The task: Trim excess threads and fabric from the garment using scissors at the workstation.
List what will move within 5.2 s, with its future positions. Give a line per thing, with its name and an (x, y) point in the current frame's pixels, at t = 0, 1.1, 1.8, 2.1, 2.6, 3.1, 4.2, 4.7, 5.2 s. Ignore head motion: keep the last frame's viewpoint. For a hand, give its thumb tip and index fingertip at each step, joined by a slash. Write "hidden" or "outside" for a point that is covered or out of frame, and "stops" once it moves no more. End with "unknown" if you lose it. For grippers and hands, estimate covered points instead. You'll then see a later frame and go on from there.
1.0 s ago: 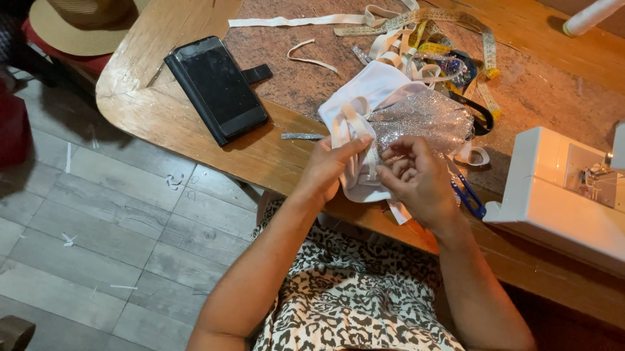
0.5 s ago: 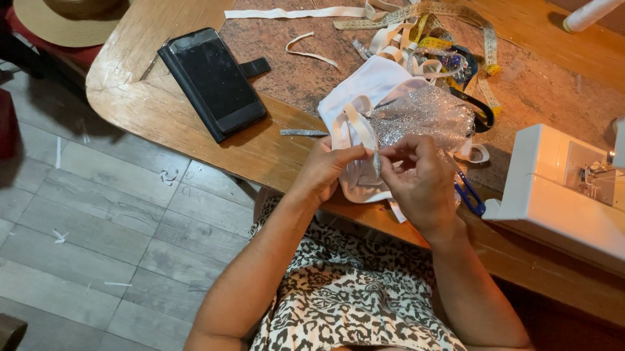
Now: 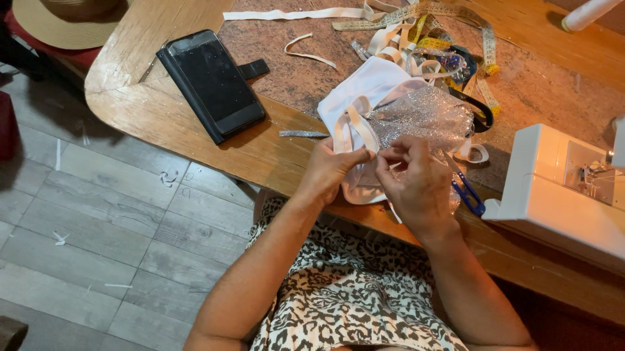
right hand: (382, 156)/(397, 146) (384, 170)/(408, 162) (393, 167)/(408, 161) (394, 164)/(409, 155) (391, 164)/(411, 150) (391, 164)/(408, 148) (391, 153)/(400, 146) (381, 144)/(392, 132) (384, 143)/(402, 125)

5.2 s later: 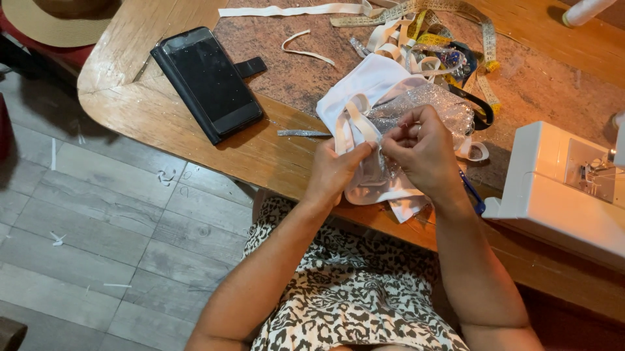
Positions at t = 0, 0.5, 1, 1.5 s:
right hand: (384, 142)/(402, 123) (379, 138)/(400, 127) (385, 136)/(406, 127) (371, 146)/(389, 134)

